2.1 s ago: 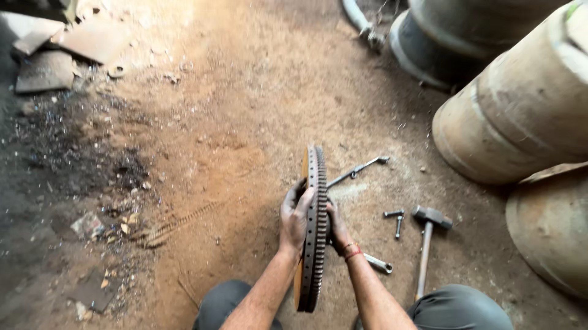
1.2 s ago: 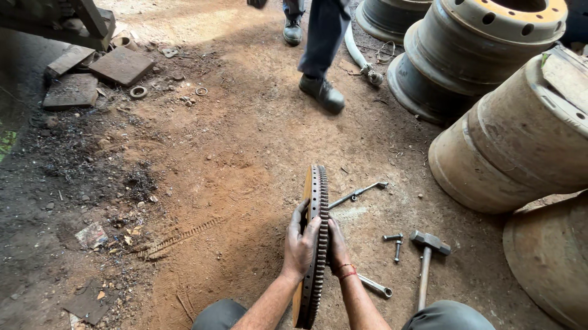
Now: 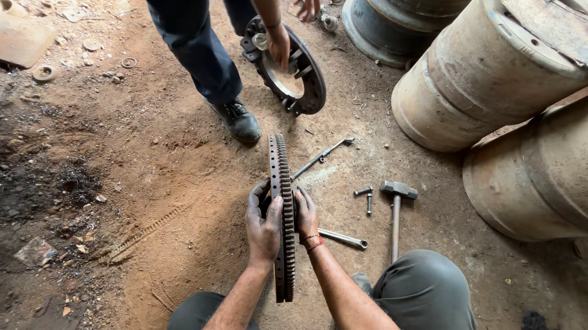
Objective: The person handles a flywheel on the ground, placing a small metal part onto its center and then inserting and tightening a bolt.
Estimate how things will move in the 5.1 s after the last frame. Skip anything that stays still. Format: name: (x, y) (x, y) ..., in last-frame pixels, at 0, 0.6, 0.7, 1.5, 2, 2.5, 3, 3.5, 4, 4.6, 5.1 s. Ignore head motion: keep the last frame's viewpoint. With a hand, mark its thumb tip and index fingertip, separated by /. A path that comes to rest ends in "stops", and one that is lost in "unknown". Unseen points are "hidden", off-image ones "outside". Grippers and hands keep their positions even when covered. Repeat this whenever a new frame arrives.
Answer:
toothed metal flywheel: (282, 218) (281, 216) (279, 215) (266, 219) (265, 220) (264, 219) stops
left hand: (278, 199)/(272, 183) (278, 202)/(264, 186) (280, 203)/(268, 189) (263, 211)/(254, 197) (262, 208)/(254, 194) (261, 210)/(252, 197) (260, 211)/(249, 197) (258, 215)/(247, 198) stops
right hand: (299, 193)/(297, 186) (305, 191)/(295, 195) (298, 190)/(292, 194) (286, 197)/(289, 196) (284, 196)/(289, 195) (282, 197)/(289, 195) stops

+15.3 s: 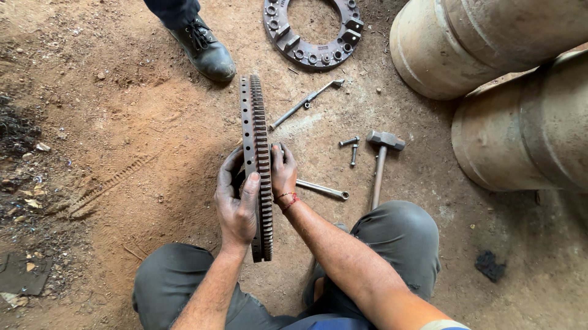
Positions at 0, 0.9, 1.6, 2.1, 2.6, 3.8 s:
left hand: (254, 176)/(241, 151) (246, 160)/(254, 157) (258, 159)/(252, 150) (257, 156)/(250, 148) (259, 157)/(252, 149) (262, 156)/(260, 150)
right hand: (276, 146)/(281, 142) (276, 141)/(283, 139) (284, 141)/(275, 143) (286, 139)/(274, 145) (281, 145)/(275, 138) (280, 147)/(270, 142)

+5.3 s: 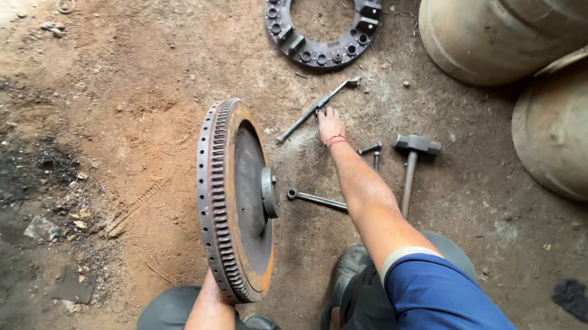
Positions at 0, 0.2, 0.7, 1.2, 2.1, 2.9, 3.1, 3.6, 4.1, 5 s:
toothed metal flywheel: (235, 200) (234, 196) (235, 199) (243, 209) (244, 220) (229, 278) (225, 285) (219, 277) (246, 232) (249, 237)
small metal nut: (319, 112) (318, 111) hidden hidden hidden (267, 175) (257, 185) (213, 224) (207, 226) (198, 223)
left hand: (221, 224)/(232, 220) (226, 223)/(235, 219) (230, 214)/(238, 213) (238, 201)/(246, 205) (208, 186)/(219, 170) (254, 237)/(242, 205) (246, 237)/(231, 206) (213, 231)/(216, 214) (204, 233)/(213, 217) (195, 233)/(204, 216)
right hand: (322, 123)/(319, 115) (320, 122)/(319, 121) (321, 123)/(323, 121) (285, 125)/(282, 130) (290, 173)/(275, 164) (280, 179)/(269, 173) (252, 197)/(243, 196) (289, 163)/(272, 164) (287, 173)/(269, 176) (282, 186)/(262, 191)

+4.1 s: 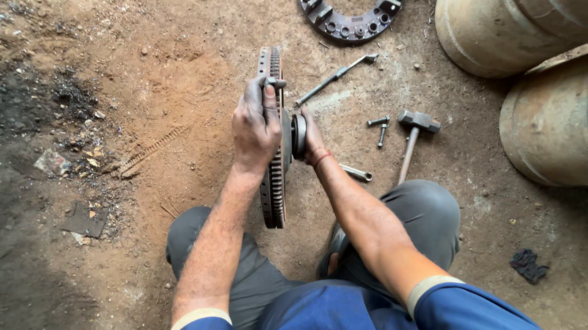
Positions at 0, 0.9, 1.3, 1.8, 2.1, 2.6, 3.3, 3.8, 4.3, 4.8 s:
toothed metal flywheel: (275, 139) (280, 138) (281, 134) (287, 131) (279, 131) (291, 131) (293, 111) (316, 103) (313, 140) (303, 124)
small metal nut: (271, 81) (264, 76) (260, 73) (252, 71) hidden hidden hidden hidden hidden hidden
left hand: (269, 84)/(274, 78) (262, 82)/(266, 76) (257, 80)/(267, 77) (247, 81)/(260, 73) (261, 116)/(262, 113) (267, 117)/(272, 118) (285, 113)/(278, 113) (302, 99)/(296, 99) (305, 125)/(302, 120) (298, 117)/(295, 115)
right hand: (308, 107)/(289, 113) (307, 108)/(284, 120) (305, 111)/(285, 118) (309, 110)/(286, 115) (305, 109)/(285, 119) (309, 108)/(292, 118) (306, 105)/(301, 118) (331, 100)/(325, 113) (341, 112)/(322, 121) (331, 105)/(314, 112)

